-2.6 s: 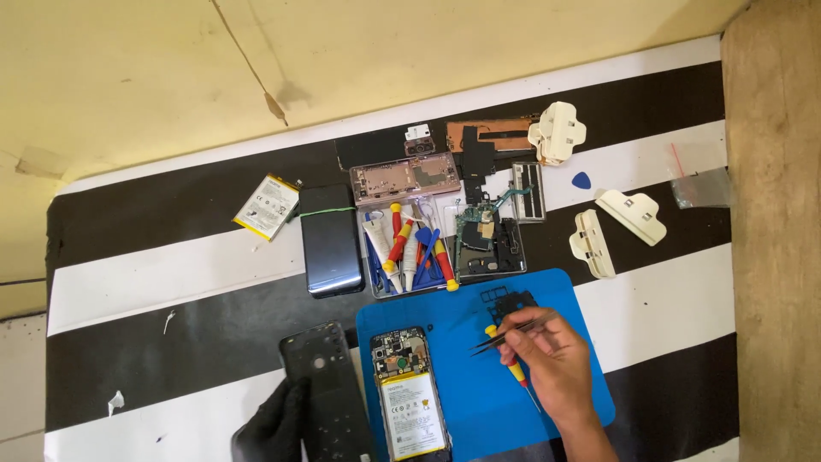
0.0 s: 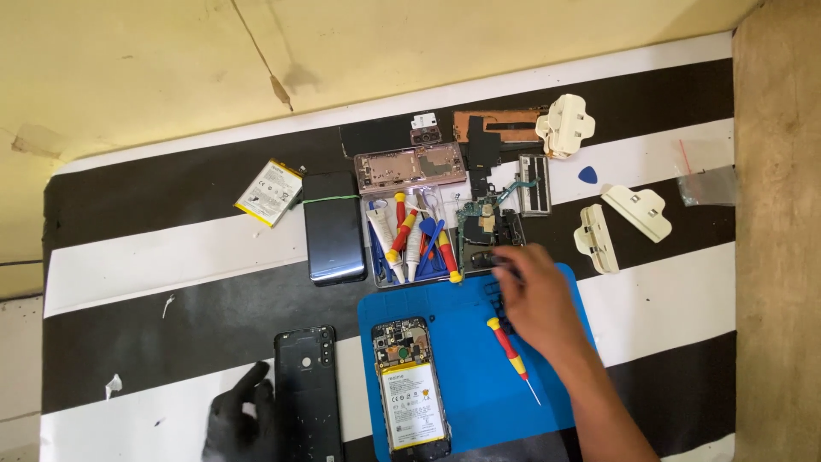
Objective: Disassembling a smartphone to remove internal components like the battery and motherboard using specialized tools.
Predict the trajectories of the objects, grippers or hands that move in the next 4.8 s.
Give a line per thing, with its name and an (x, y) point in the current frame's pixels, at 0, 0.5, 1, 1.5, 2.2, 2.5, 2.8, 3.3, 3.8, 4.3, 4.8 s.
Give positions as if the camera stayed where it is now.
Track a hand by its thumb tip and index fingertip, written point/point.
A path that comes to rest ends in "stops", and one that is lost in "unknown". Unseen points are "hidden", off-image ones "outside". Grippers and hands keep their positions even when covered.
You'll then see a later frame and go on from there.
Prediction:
opened smartphone with exposed battery: (410, 389) (411, 387) (414, 389) (427, 384) (425, 367) (435, 344) stops
metal tweezers: (503, 264) (474, 391) (470, 386) (467, 385) (462, 397) (478, 395) (494, 393) (523, 390) (514, 377) (513, 371) (510, 370)
small black speaker module: (421, 450) (427, 449) (439, 451) (443, 449) (436, 435) (443, 406) stops
left hand: (259, 389)/(261, 366) (388, 419)/(367, 384) (398, 414)/(366, 372) (419, 397)/(390, 351) (412, 372)/(391, 337) (437, 369)/(411, 320) (432, 367)/(412, 323) (408, 348)/(414, 318) (413, 352)/(410, 328) (407, 352)/(414, 328) (372, 355)/(410, 322)
right hand: (500, 274)/(496, 256) (458, 398)/(455, 377) (451, 409)/(452, 371) (452, 403)/(444, 381) (457, 418)/(453, 386) (467, 391)/(461, 363) (511, 384)/(495, 380) (521, 384)/(519, 376) (510, 371)/(507, 365) (509, 365)/(503, 358) (503, 363)/(500, 357)

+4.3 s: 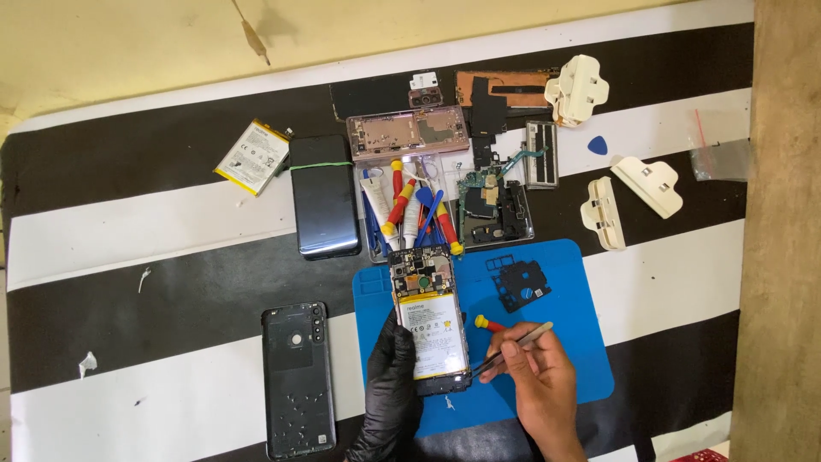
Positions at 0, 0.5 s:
left hand: (402, 329)/(408, 304) (365, 333)/(404, 299)

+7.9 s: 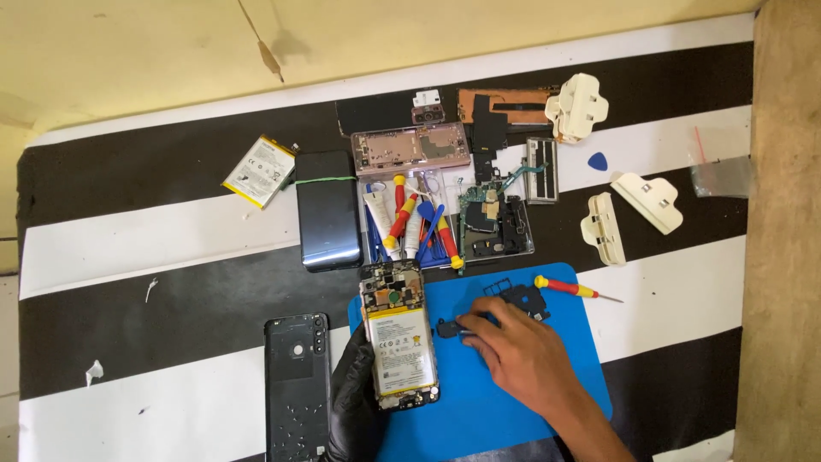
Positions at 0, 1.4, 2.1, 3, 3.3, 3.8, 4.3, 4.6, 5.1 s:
opened smartphone with exposed battery: (399, 336) (409, 340) (416, 338) (419, 343) stops
metal tweezers: (485, 323) (470, 302) (476, 292) (474, 286) stops
left hand: (380, 422)/(383, 385) (395, 352)/(395, 316) (408, 353)/(400, 318) (411, 354)/(405, 319) stops
right hand: (467, 340)/(463, 320) (467, 301)/(457, 306) (476, 288)/(468, 288) (463, 288)/(457, 290) (464, 288)/(459, 290) (463, 282)/(459, 290) stops

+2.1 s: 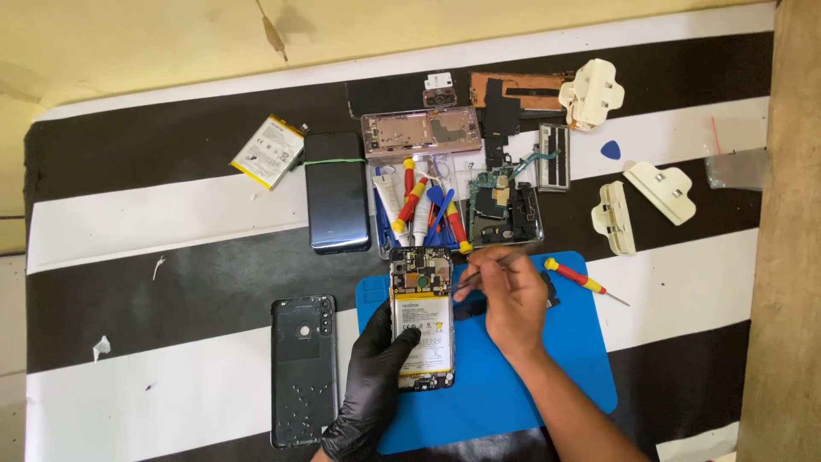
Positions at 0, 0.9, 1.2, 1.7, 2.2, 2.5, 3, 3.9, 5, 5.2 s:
right hand: (485, 267)/(477, 267) (473, 266)/(466, 269) (473, 267)/(467, 270) (472, 261)/(467, 269) stops

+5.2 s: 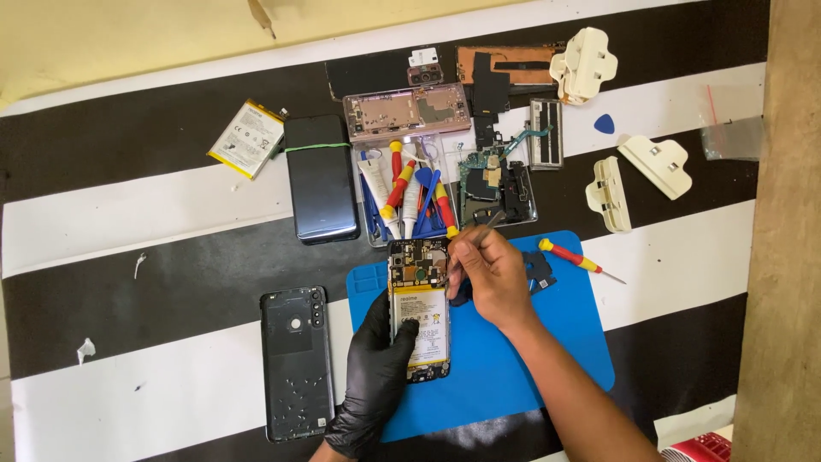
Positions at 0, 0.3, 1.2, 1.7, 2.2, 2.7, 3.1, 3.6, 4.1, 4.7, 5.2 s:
metal tweezers: (476, 244) (479, 245) (479, 246) (485, 256) (482, 246) (482, 252) (482, 256) (488, 254) (499, 244) (515, 251) (499, 258)
left hand: (414, 321)/(404, 284) (413, 320)/(405, 285) (413, 322)/(403, 285) (413, 322)/(404, 285) (413, 321)/(403, 286) (413, 322)/(409, 288) (414, 319)/(404, 287) (414, 323)/(399, 284) (425, 315)/(420, 286) (425, 307)/(426, 280) (427, 305)/(428, 280)
right hand: (460, 245)/(456, 259) (468, 243)/(459, 253) (465, 245)/(461, 256) (467, 257)/(465, 266) (470, 246)/(464, 257) (471, 250)/(464, 259) (471, 254)/(464, 265) (481, 250)/(473, 257) (492, 236)/(482, 249) (511, 249)/(496, 255) (486, 260)/(477, 269)

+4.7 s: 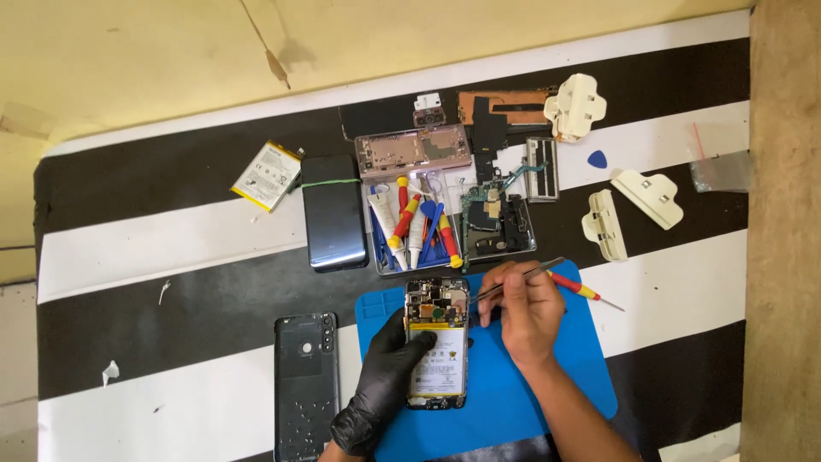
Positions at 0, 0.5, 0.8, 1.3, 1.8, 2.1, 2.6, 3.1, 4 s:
metal tweezers: (516, 280) (501, 286) (495, 288) (495, 281) (486, 285) (487, 284) (486, 285) (492, 278) (495, 277)
right hand: (511, 278)/(499, 283) (488, 288)/(481, 296) (485, 288)/(479, 294) (483, 283)/(477, 286) (477, 284)/(470, 289) (479, 281)/(472, 290) (482, 280)/(475, 294) (489, 271)/(479, 283) (489, 276)/(482, 283)

